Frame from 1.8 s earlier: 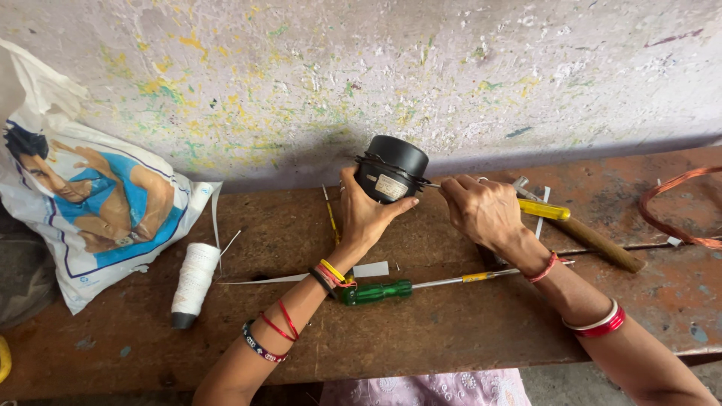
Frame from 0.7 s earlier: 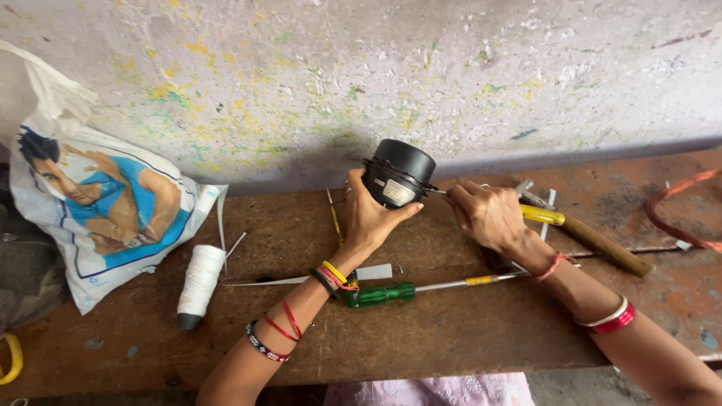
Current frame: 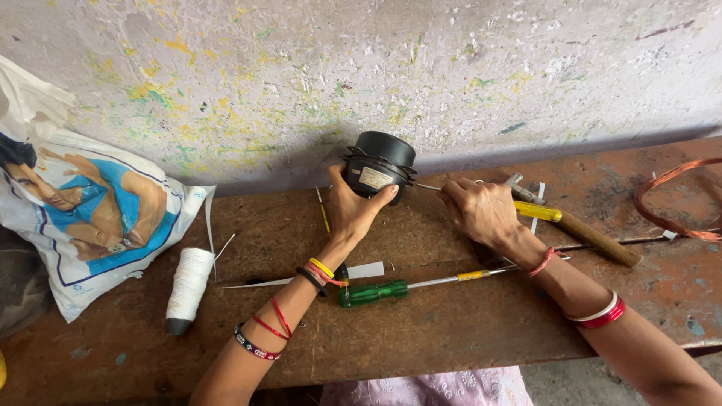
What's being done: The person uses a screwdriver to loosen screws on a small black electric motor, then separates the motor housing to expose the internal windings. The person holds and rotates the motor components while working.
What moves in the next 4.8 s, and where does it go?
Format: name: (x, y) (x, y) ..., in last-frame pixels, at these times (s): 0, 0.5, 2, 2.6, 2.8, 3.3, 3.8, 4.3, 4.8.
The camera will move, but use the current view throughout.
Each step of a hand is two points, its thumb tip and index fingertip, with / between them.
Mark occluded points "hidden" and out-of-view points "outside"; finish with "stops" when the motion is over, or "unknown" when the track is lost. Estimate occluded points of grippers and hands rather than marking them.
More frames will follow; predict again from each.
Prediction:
black electric motor body: (377, 176) (380, 184) (385, 184) (390, 188) (386, 185) stops
black motor end cover with wires: (385, 149) (394, 157) (399, 159) (407, 164) (403, 162) (395, 156) stops
large yellow-handled screwdriver: (522, 209) (521, 208) (517, 195) (509, 182) (513, 186) (516, 204) (518, 207) stops
left hand: (395, 189)/(354, 169) (392, 193)/(357, 173) (405, 207)/(362, 164) (405, 215)/(368, 163) (405, 208)/(365, 161) (408, 203)/(357, 166) stops
right hand: (442, 196)/(451, 195) (441, 201)/(450, 200) (425, 196)/(442, 197) (431, 212)/(441, 206) (437, 200)/(445, 198) (432, 195)/(445, 194) stops

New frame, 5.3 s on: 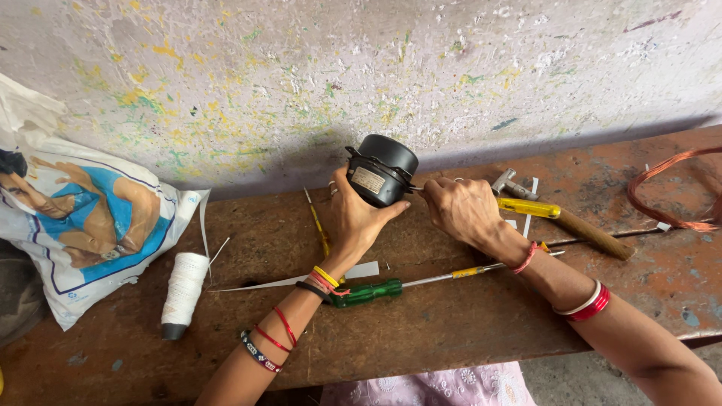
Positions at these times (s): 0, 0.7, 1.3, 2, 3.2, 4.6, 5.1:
black electric motor body: (376, 180) (376, 182) (375, 181) (376, 184) (393, 201) (373, 188) (379, 190)
black motor end cover with wires: (388, 153) (388, 155) (390, 155) (389, 156) (404, 172) (386, 163) (390, 163)
large yellow-handled screwdriver: (509, 204) (509, 177) (510, 188) (523, 176) (510, 184) (506, 205) (509, 192)
left hand: (405, 204)/(353, 165) (399, 205)/(356, 170) (391, 197)/(352, 166) (396, 206)/(355, 174) (415, 224)/(365, 178) (403, 209)/(347, 168) (402, 210)/(351, 167)
right hand: (425, 195)/(438, 197) (429, 191)/(440, 191) (441, 197)/(436, 190) (451, 184)/(450, 180) (441, 198)/(437, 190) (433, 200)/(429, 195) (429, 197)/(436, 200)

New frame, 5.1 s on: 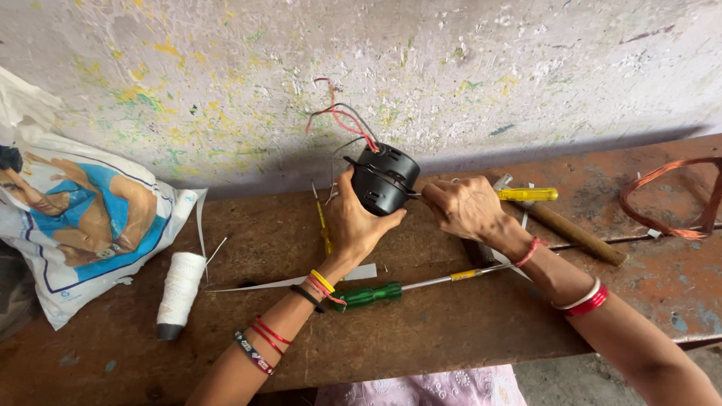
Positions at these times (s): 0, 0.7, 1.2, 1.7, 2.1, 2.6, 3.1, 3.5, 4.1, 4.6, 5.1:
black electric motor body: (380, 189) (375, 186) (355, 182) (381, 195) (384, 196) (366, 182) (378, 184) (373, 181) (375, 184) (380, 184) (381, 187)
black motor end cover with wires: (391, 164) (390, 163) (364, 155) (396, 170) (400, 170) (377, 155) (389, 157) (385, 154) (386, 156) (391, 157) (395, 160)
large yellow-handled screwdriver: (508, 194) (507, 196) (515, 199) (502, 193) (506, 195) (533, 201) (475, 227) (510, 219) (501, 217) (506, 208) (505, 202)
left hand: (402, 210)/(353, 167) (395, 214)/(360, 176) (379, 205)/(330, 172) (406, 218)/(359, 172) (403, 223)/(359, 169) (393, 201)/(337, 159) (399, 206)/(347, 158) (396, 202)/(345, 159) (399, 206)/(349, 160) (401, 206)/(354, 161) (399, 211)/(354, 164)
right hand: (429, 197)/(435, 200) (439, 198)/(432, 196) (439, 193)/(441, 188) (432, 206)/(433, 198) (433, 203)/(438, 198) (466, 159)/(467, 167) (411, 262)/(401, 249) (431, 193)/(435, 191) (428, 195)/(428, 193) (425, 196)/(431, 195) (428, 201)/(434, 198)

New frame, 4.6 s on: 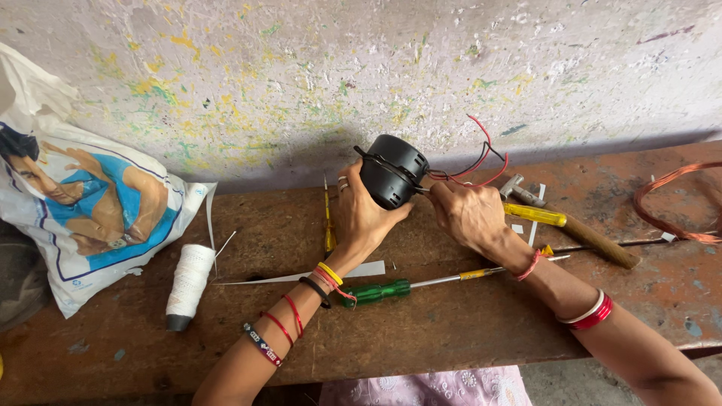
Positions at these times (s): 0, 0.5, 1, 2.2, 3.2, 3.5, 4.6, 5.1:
black electric motor body: (388, 183) (389, 186) (384, 180) (364, 181) (382, 187) (384, 188) (391, 194) (395, 197)
black motor end cover with wires: (400, 156) (404, 159) (400, 154) (372, 152) (397, 159) (397, 160) (409, 167) (415, 171)
large yellow-handled screwdriver: (516, 210) (513, 203) (513, 199) (511, 221) (510, 214) (511, 213) (517, 208) (509, 226)
left hand: (409, 205)/(363, 160) (407, 211)/(363, 162) (402, 201)/(360, 160) (387, 202)/(336, 164) (406, 214)/(358, 163) (408, 214)/(360, 164) (405, 222)/(369, 167) (406, 224)/(376, 166)
right hand: (434, 196)/(440, 195) (436, 201)/(442, 198) (440, 212)/(441, 204) (430, 216)/(431, 209) (433, 198)/(437, 198) (434, 198)/(434, 193) (445, 226)/(456, 216) (413, 175)/(410, 137)

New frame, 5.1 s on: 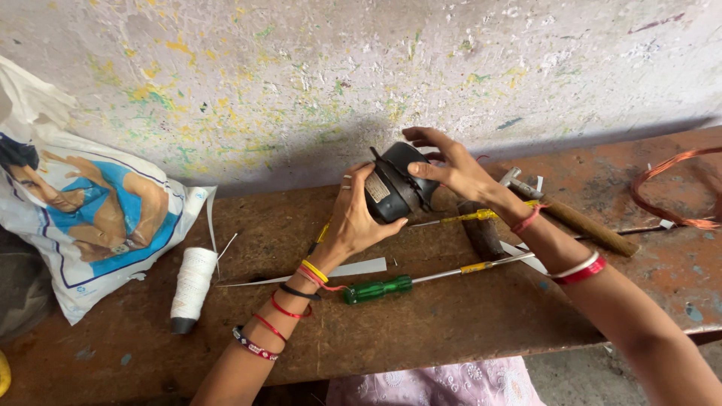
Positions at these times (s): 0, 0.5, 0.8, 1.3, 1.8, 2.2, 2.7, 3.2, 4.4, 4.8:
black electric motor body: (393, 193) (392, 199) (392, 198) (404, 198) (398, 200) (398, 191) (390, 180) (396, 171) stops
black motor end cover with wires: (412, 167) (422, 183) (426, 182) (425, 181) (420, 180) (422, 178) (416, 165) (429, 158) (436, 163) (436, 165)
left hand: (405, 219)/(373, 162) (397, 233)/(382, 171) (397, 233)/(380, 172) (418, 245)/(391, 164) (417, 227)/(392, 167) (416, 217)/(393, 162) (399, 194)/(388, 150) (398, 170)/(386, 154) (398, 171)/(385, 161) (400, 170)/(385, 160)
right hand: (410, 171)/(407, 134) (422, 195)/(407, 154) (429, 191)/(410, 152) (428, 188)/(408, 153) (424, 199)/(409, 147) (429, 177)/(418, 140) (422, 172)/(420, 131) (434, 155)/(436, 128) (442, 156)/(446, 137) (443, 155)/(442, 146)

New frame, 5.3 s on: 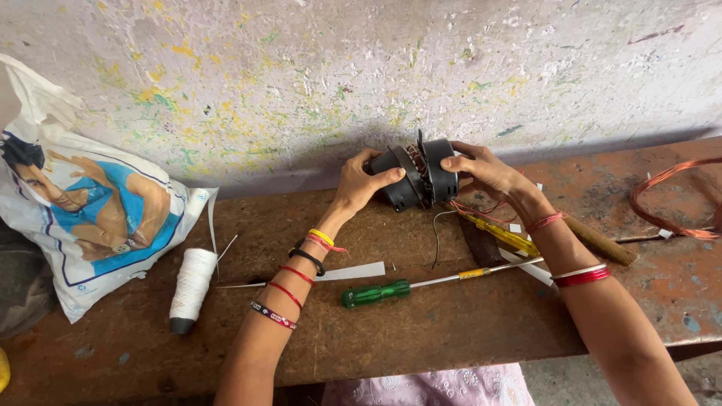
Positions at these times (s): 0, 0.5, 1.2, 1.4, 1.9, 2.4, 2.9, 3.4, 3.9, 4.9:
black electric motor body: (399, 178) (399, 178) (403, 178) (403, 173) (404, 171) (400, 167) (396, 164) stops
left hand: (400, 176)/(387, 164) (398, 174)/(387, 162) (406, 174)/(378, 136) (423, 182)/(424, 162) (434, 195)/(435, 174) (433, 191)/(429, 170) (429, 182)/(431, 171) (419, 182)/(433, 180) (428, 186)/(430, 178) (429, 181)/(428, 184)
right hand: (446, 163)/(439, 149) (448, 167)/(443, 144) (448, 153)/(444, 149) (448, 151)/(441, 148) (450, 157)/(440, 148) (445, 163)/(438, 145) (447, 150)/(438, 143) (445, 147)/(436, 143) (443, 149)/(440, 144) (443, 161)/(453, 153)

